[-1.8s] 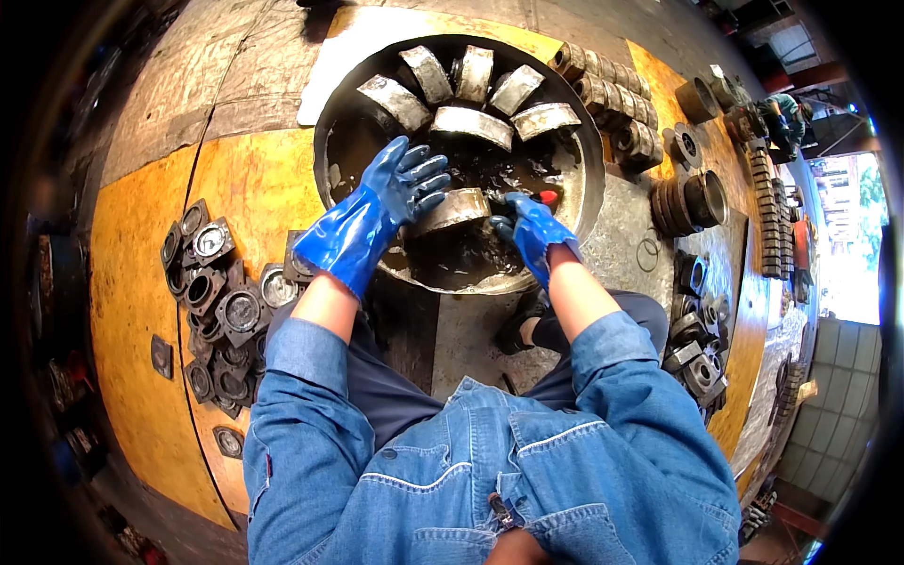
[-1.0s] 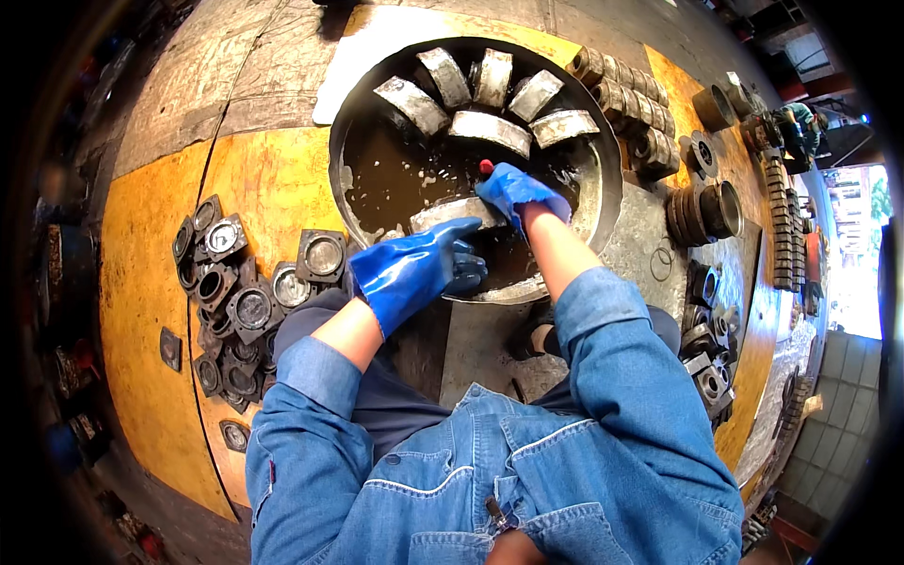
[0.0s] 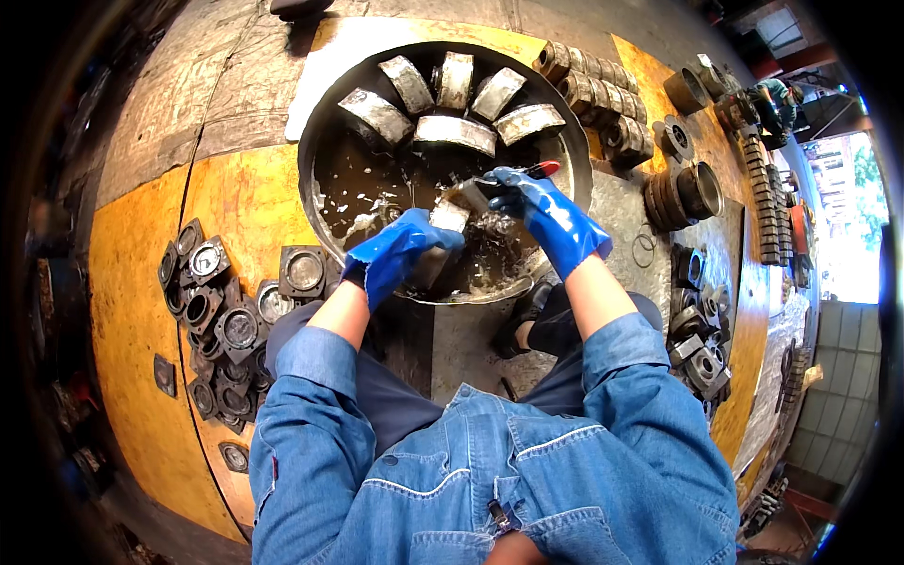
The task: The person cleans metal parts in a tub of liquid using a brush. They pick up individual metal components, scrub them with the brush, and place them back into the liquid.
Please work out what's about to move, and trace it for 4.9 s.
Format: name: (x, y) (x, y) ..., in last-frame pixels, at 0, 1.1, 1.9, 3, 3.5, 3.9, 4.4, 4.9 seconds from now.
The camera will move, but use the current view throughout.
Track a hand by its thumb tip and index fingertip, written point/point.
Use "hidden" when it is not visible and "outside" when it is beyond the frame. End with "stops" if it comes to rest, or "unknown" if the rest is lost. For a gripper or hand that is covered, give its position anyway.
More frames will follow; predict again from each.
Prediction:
metal bearing housing: (441, 237) (437, 236) (444, 225) (407, 226) (397, 222) (403, 226) stops
brush with red-tipped handle: (501, 184) (483, 178) (482, 195) (482, 199) (407, 264) (450, 254) (440, 223) (453, 214)
left hand: (449, 245)/(446, 243) (449, 253)/(418, 233) (448, 236)/(449, 234) (388, 200)/(403, 198) (369, 192)/(376, 203) (381, 194)/(389, 197) (391, 198)/(401, 194) (390, 198)/(397, 196)
right hand: (499, 175)/(487, 176) (486, 185)/(466, 175) (471, 201)/(476, 207) (465, 195)/(469, 201) (401, 265)/(395, 256) (455, 255)/(447, 251) (434, 227)/(436, 223) (465, 196)/(456, 203)

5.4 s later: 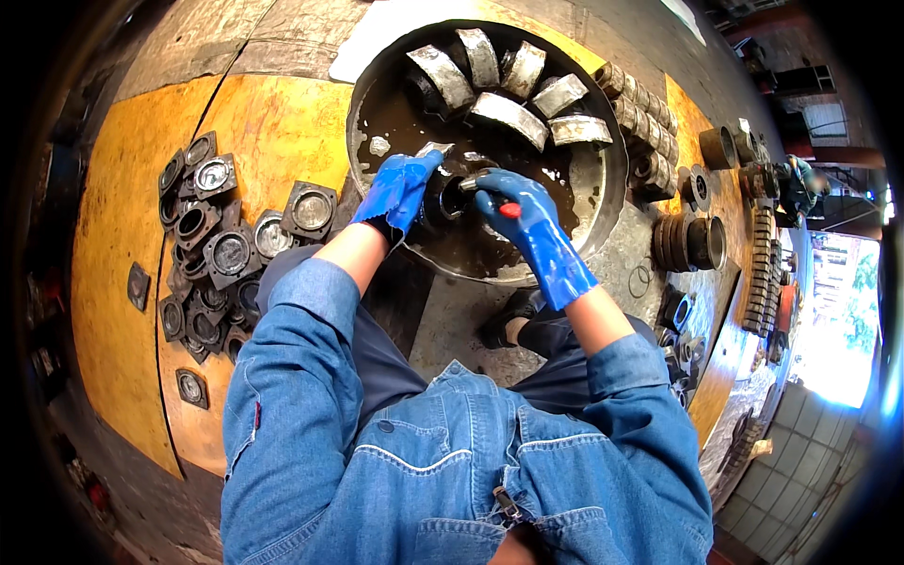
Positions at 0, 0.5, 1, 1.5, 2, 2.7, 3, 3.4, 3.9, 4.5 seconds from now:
metal bearing housing: (442, 192) (442, 192) (442, 192) (438, 192) (444, 192) (444, 194) (448, 189) (466, 204) (494, 204) (402, 224)
brush with red-tipped handle: (483, 195) (511, 196) (487, 233) (519, 206) (516, 198) (459, 242) (508, 214) (505, 207) (526, 209) (466, 241)
left hand: (438, 159)/(440, 164) (437, 155)/(430, 172) (437, 161)/(446, 148) (430, 165)/(435, 157) (430, 166)/(440, 158) (444, 152)/(437, 180) (472, 165)/(443, 166) (497, 186)/(479, 182) (513, 210)/(491, 162) (413, 240)/(413, 190)
right hand: (479, 196)/(480, 180) (509, 184)/(499, 185) (481, 221)/(473, 229) (506, 184)/(503, 190) (511, 190)/(502, 193) (457, 241)/(453, 229) (505, 215)/(498, 214) (491, 191)/(487, 194) (520, 197)/(519, 198) (459, 241)/(458, 229)

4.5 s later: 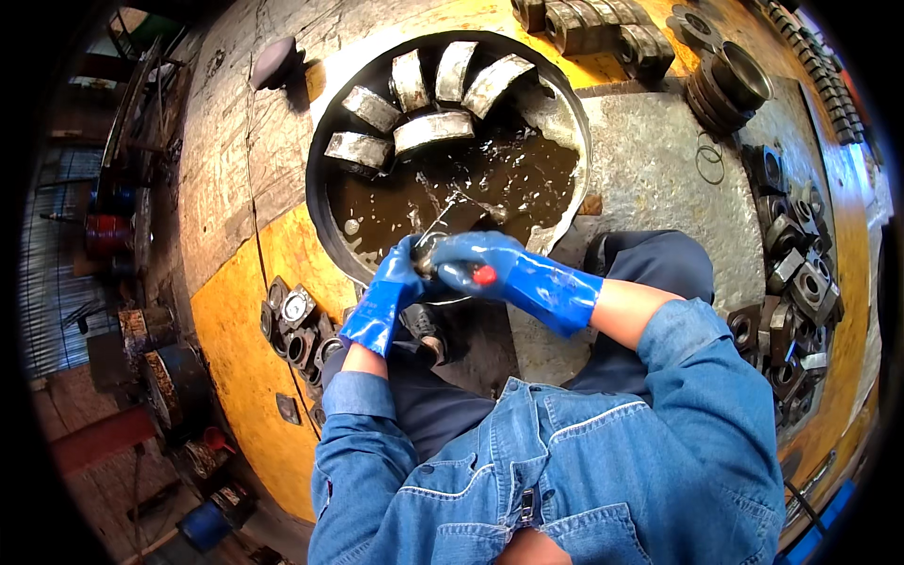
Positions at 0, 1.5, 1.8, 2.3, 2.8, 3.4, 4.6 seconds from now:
metal bearing housing: (428, 268) (445, 229) (442, 223) (444, 226) (440, 228) (443, 227) (429, 240)
brush with red-tipped handle: (452, 266) (470, 188) (511, 173) (488, 175) (476, 180) (501, 176) (446, 201)
left hand: (442, 277)/(421, 235) (455, 252)/(418, 232) (444, 256)/(410, 236) (446, 256)/(419, 241) (445, 255)/(418, 241) (442, 258)/(414, 244) (435, 263)/(410, 249)
right hand: (446, 269)/(438, 260) (454, 177)/(461, 185) (497, 177)/(502, 189) (482, 178)/(486, 182) (474, 189)/(481, 193) (492, 179)/(499, 181) (438, 206)/(449, 201)

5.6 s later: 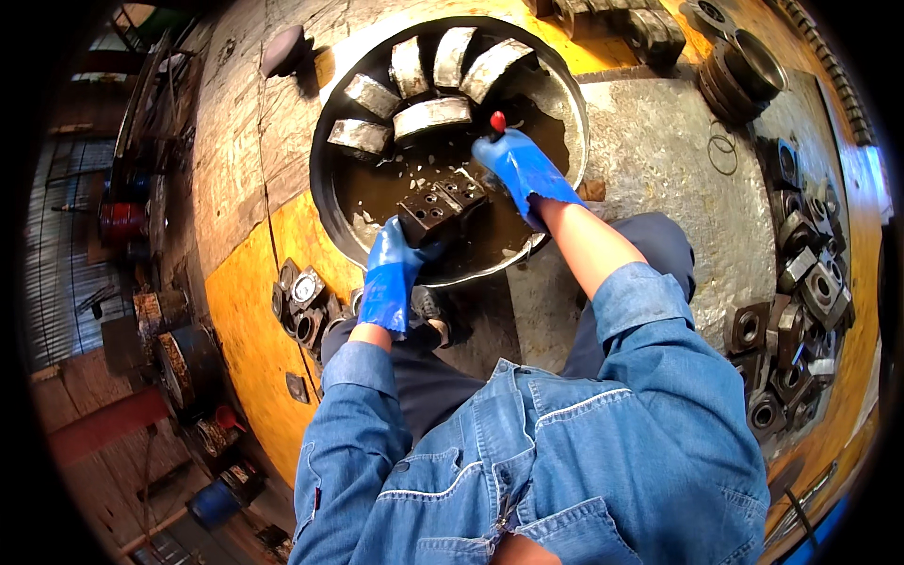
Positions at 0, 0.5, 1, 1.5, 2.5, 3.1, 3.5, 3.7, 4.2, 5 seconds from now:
metal bearing housing: (441, 208) (432, 215) (439, 207) (433, 209) (434, 207) (442, 202) (435, 208) (430, 216) (435, 208) (456, 180)
brush with red-tipped handle: (493, 147) (443, 155) (488, 145) (449, 144) (478, 160) (494, 153) (464, 158) (444, 183) (460, 173) hidden
left hand: (442, 243)/(414, 227) (436, 244)/(408, 228) (440, 243)/(413, 227) (440, 241)/(414, 225) (438, 244)/(408, 225) (439, 241)/(414, 222) (434, 244)/(411, 225) (437, 245)/(409, 227) (441, 241)/(417, 222) (474, 202)/(454, 200)
right hand: (478, 146)/(484, 155) (437, 159)/(450, 164) (481, 159)/(488, 162) (442, 141)/(447, 150) (473, 160)/(490, 163) (494, 155)/(504, 155) (455, 159)/(450, 155) (434, 192)/(422, 185) (453, 182)/(449, 185) (496, 154)/(496, 150)

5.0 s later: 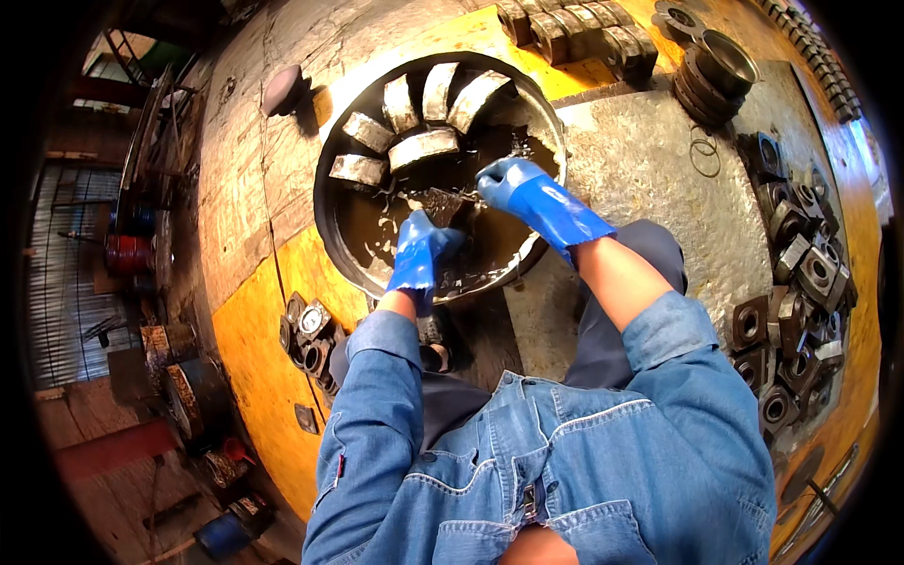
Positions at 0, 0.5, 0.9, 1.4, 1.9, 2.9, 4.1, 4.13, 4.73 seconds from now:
metal bearing housing: (444, 212) (442, 231) (454, 225) (452, 248) (455, 234) (469, 254) (473, 252) (472, 253) (465, 261)
left hand: (462, 230)/(443, 231) (435, 235)/(435, 249) (450, 231)/(460, 245) (443, 234)/(438, 212) (430, 214)/(427, 190) (450, 222)/(445, 192) (457, 211)/(458, 189) (455, 212)/(456, 190) (437, 237)/(435, 203)
right hand: (477, 184)/(477, 180) (466, 272)/(479, 257) (473, 250)/(469, 251) (425, 228)/(443, 241) (416, 232)/(452, 229) (428, 258)/(463, 247) (411, 274)/(461, 229) (410, 274)/(461, 230) (425, 254)/(444, 245)

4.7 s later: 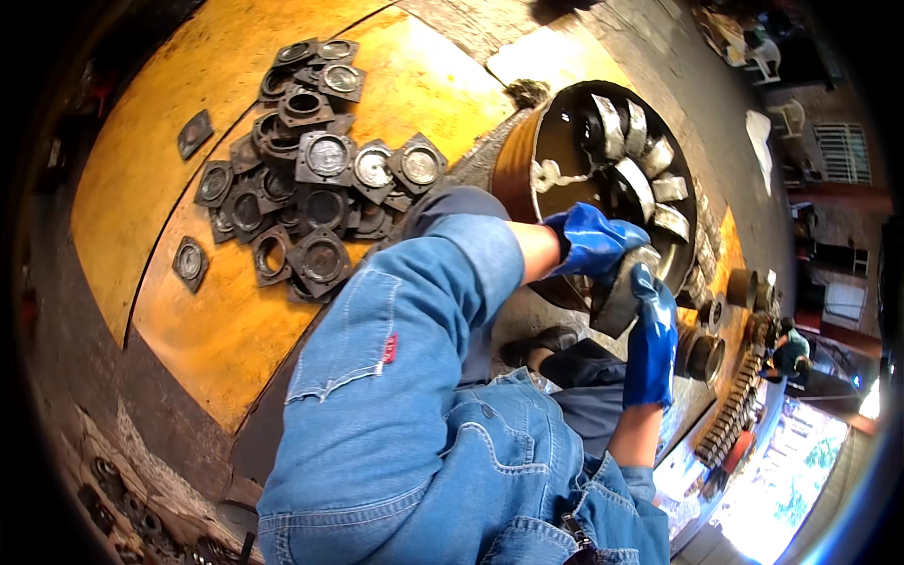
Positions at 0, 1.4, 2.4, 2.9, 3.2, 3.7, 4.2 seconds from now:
left hand: (624, 255)/(640, 240) (623, 275)/(645, 240) (626, 250)/(639, 238) (630, 249)/(642, 237) (624, 268)/(642, 241) (626, 261)/(642, 240) (619, 262)/(643, 241)

